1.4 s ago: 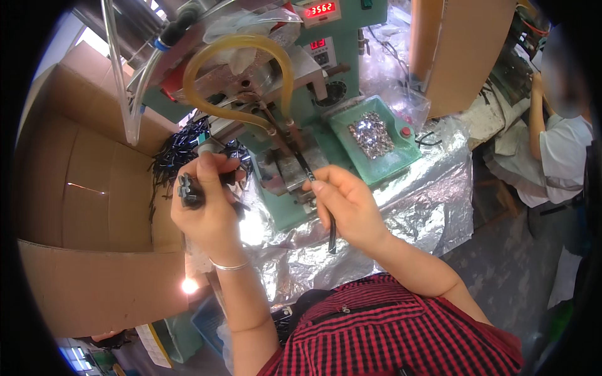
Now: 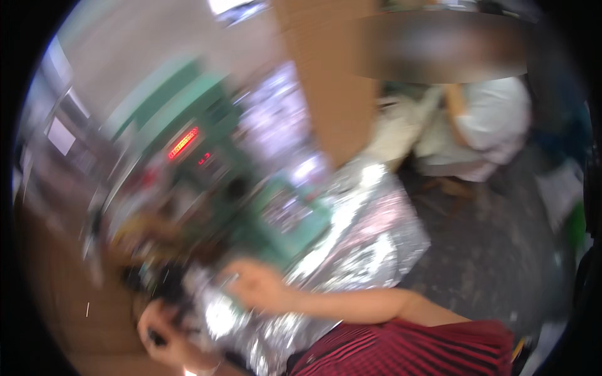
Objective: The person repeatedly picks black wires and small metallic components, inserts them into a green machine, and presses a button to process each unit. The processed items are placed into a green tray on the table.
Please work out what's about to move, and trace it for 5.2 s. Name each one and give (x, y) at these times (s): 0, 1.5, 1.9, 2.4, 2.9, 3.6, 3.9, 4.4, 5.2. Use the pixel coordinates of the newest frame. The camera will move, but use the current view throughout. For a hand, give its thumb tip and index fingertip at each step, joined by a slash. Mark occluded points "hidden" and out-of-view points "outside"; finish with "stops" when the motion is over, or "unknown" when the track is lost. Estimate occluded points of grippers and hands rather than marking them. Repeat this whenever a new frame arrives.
bunch of black plastic strips: (165, 334) (219, 314) (161, 309) (159, 318) (238, 312) (237, 297) (236, 297) (240, 298) (235, 296)
left hand: (152, 308)/(157, 303) (209, 296)/(216, 294) (155, 293)/(158, 284) (152, 298)/(155, 289) (226, 291)/(236, 284) (234, 273)/(245, 274) stops
right hand: (230, 287)/(226, 278) (233, 281)/(232, 286) (233, 281)/(235, 290) (232, 283)/(237, 291) (324, 194)/(323, 186) (315, 187)/(315, 183) stops

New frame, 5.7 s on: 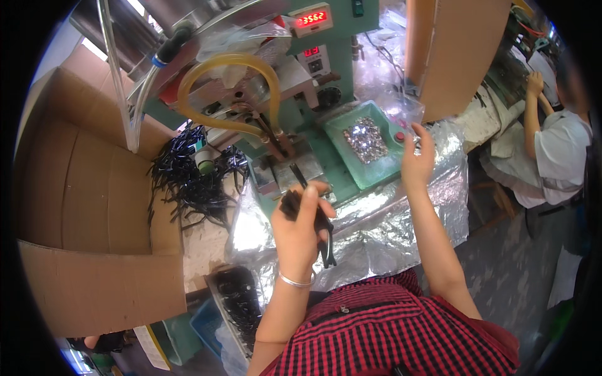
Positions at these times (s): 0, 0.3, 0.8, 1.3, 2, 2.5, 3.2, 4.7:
bunch of black plastic strips: (301, 212) (299, 219) (195, 189) (196, 187) (195, 189) (262, 220) (296, 203) (297, 203)
curved black plastic strip: (318, 209) (321, 210) (320, 202) (317, 204) (317, 207) (312, 205) (311, 197) (312, 202)
left hand: (314, 185)/(324, 190) (315, 196)/(319, 202) (212, 158)/(195, 169) (211, 159)/(196, 167) (209, 160)/(197, 168) (265, 191)/(272, 193) (304, 173)/(314, 174) (305, 173)/(314, 174)
right hand: (411, 134)/(412, 128) (328, 221)/(328, 216) (319, 202)/(320, 209) (312, 201)/(312, 210) (313, 201)/(312, 210) (313, 200)/(312, 209) (405, 130)/(402, 126) (403, 128)/(402, 127)

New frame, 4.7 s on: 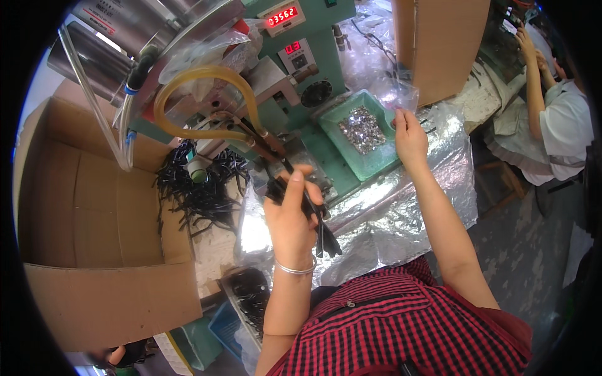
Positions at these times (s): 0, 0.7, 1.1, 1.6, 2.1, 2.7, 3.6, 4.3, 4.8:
bunch of black plastic strips: (293, 202) (190, 260) (229, 204) (233, 206) (171, 226) (203, 232) (191, 197) (189, 199) (295, 217)
curved black plastic strip: (309, 199) (172, 242) hidden hidden hidden hidden hidden hidden hidden
curved black plastic strip: hidden hidden hidden hidden hidden (348, 208) (308, 201) stops
left hand: (298, 171)/(308, 171) (189, 234)/(189, 233) (224, 210)/(225, 200) (229, 211)/(227, 203) (163, 201)/(162, 211) (218, 204)/(207, 201) (206, 168)/(193, 178) (203, 174)/(193, 182) (296, 186)/(309, 185)
right hand: (398, 114)/(397, 113) (435, 140)/(434, 126) (417, 161)/(416, 142) (382, 182)/(374, 176) (350, 234)/(337, 227) (334, 183)/(325, 201) (292, 180)/(281, 204) (289, 182)/(278, 205) (403, 123)/(396, 121)

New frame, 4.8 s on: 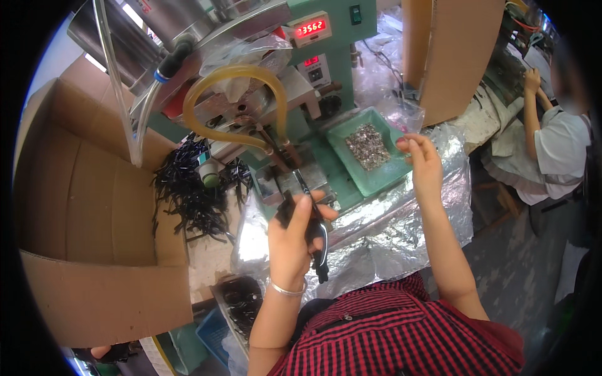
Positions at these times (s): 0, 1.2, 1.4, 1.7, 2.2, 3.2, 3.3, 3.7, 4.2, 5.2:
bunch of black plastic strips: (301, 228) (301, 222) (301, 222) (302, 223) (302, 223) (303, 222) (302, 222) (309, 226) (200, 242) (278, 249)
left hand: (305, 197)/(316, 197) (311, 193)/(316, 194) (311, 193)/(316, 195) (311, 193)/(314, 195) (312, 191)/(313, 195) (312, 193)/(307, 195) (311, 193)/(306, 195) (319, 198)/(319, 201) (213, 228)/(213, 228) (298, 232)/(291, 227)
right hand: (408, 142)/(401, 140) (403, 138)/(403, 133) (403, 138)/(403, 134) (403, 137)/(403, 134) (402, 138)/(402, 135) (405, 134)/(402, 135) (405, 135)/(402, 135) (403, 135)/(402, 134) (434, 149)/(431, 138) (320, 241)/(309, 214)

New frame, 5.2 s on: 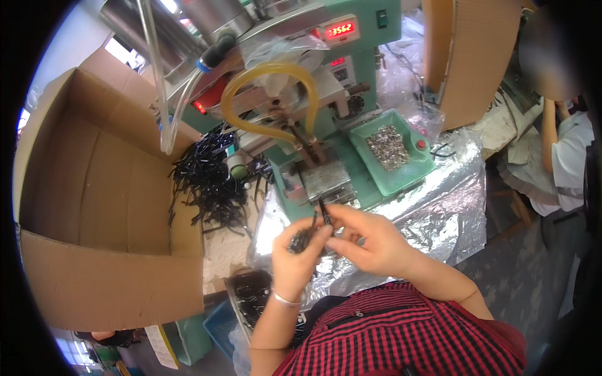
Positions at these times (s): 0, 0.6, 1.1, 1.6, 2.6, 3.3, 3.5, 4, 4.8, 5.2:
bunch of black plastic strips: (300, 242) (226, 185) (227, 184) (228, 184) (326, 215) stops
curved black plastic strip: (327, 220) (348, 208) (341, 206) (339, 205) stops
left hand: (320, 227)/(314, 221) (247, 159)/(231, 170) (248, 159)/(233, 167) (247, 159)/(233, 167) (333, 184)/(339, 184) (332, 184)/(336, 185) stops
right hand: (342, 236)/(333, 209) (339, 196)/(335, 200) (334, 191)/(328, 199) (334, 195)/(330, 202) (429, 139)/(427, 135) (424, 142)/(424, 136) stops

